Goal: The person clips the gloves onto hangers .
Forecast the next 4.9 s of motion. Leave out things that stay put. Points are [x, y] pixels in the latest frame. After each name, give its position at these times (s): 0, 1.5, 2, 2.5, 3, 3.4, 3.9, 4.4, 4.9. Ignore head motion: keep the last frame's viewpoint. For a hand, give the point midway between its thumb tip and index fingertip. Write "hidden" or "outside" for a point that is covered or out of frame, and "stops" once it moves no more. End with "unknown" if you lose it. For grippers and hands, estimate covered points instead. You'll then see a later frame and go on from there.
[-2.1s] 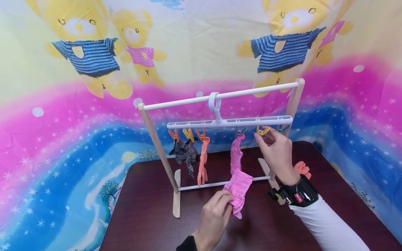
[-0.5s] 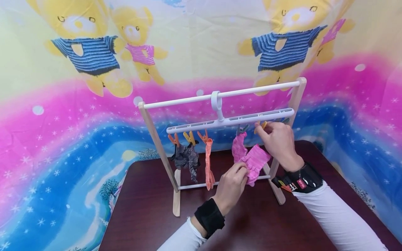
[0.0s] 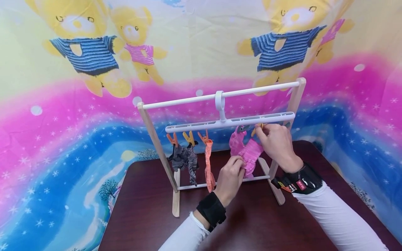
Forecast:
pink glove: [251, 155] [250, 151] [254, 152] [259, 156] [255, 150] [256, 149] [252, 149] [247, 141] [247, 141]
white hanger with clips: [227, 123] [223, 123] [219, 123] [219, 123] [219, 122] [219, 122] [219, 122] [219, 122] [216, 121]
left hand: [249, 167] [251, 160] [258, 164] [266, 166] [272, 167] [272, 165] [269, 167] [266, 170] [262, 176]
right hand: [261, 132] [261, 135] [258, 135] [258, 135] [258, 135] [258, 134] [257, 133] [258, 135] [260, 140]

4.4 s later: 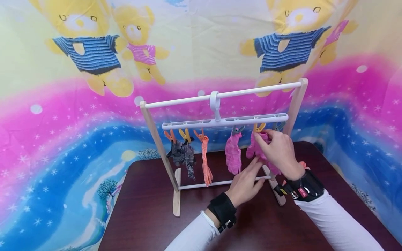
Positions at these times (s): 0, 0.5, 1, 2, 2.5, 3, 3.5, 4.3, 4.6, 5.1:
orange glove: [303, 167] [303, 167] [303, 167] [303, 167] [303, 167] [303, 167] [296, 177] [297, 179] [295, 179] [295, 182]
left hand: [267, 171] [264, 177] [262, 184] [258, 198] [262, 206] [266, 209] stops
right hand: [260, 136] [262, 141] [266, 151] [273, 170] [283, 178] [293, 175] [299, 177] [301, 182] stops

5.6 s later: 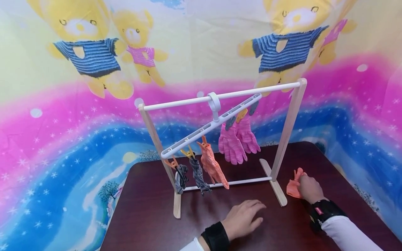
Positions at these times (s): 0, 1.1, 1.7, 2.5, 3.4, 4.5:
orange glove: [295, 184] [298, 191] [299, 198] [297, 201] [299, 195] [282, 189]
left hand: [267, 213] [267, 215] [267, 215] [265, 213] [265, 210] [269, 176]
right hand: [304, 187] [304, 193] [306, 200] [305, 201] [308, 196] [290, 189]

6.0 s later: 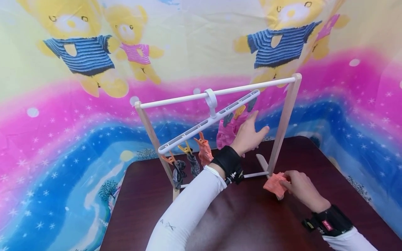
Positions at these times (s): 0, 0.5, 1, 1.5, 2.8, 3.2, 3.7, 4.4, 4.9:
white hanger with clips: [213, 119] [213, 119] [212, 120] [210, 121] [206, 122] stops
left hand: [266, 118] [262, 114] [258, 111] [250, 109] [239, 104] [240, 103] [243, 105] [256, 114] [261, 121]

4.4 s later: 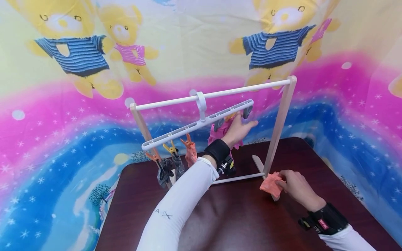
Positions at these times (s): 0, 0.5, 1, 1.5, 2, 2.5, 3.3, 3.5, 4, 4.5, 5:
orange glove: [271, 185] [271, 184] [271, 185] [272, 185] [271, 185] [271, 184] [272, 181] [272, 180] [273, 172] [273, 165] [275, 161]
white hanger with clips: [202, 123] [203, 124] [203, 126] [208, 127] [210, 127] [214, 123] [212, 122] stops
left hand: [253, 114] [258, 121] [265, 127] [275, 127] [279, 130] [280, 131] [275, 134] [272, 133] [270, 134] [269, 136] [268, 137]
right hand: [279, 183] [279, 182] [278, 182] [278, 182] [278, 182] [278, 181] [279, 180] [279, 178] [280, 172] [281, 164] [282, 159]

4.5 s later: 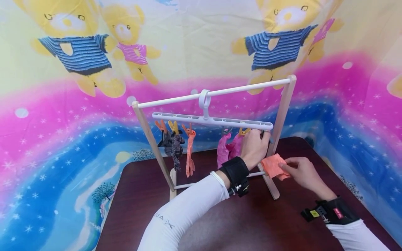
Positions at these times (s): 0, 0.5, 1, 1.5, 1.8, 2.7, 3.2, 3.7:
orange glove: [274, 166] [276, 162] [275, 159] [274, 158] [274, 157] [273, 157] [273, 157] hidden
right hand: [283, 165] [283, 160] [283, 157] [280, 155] [278, 155] stops

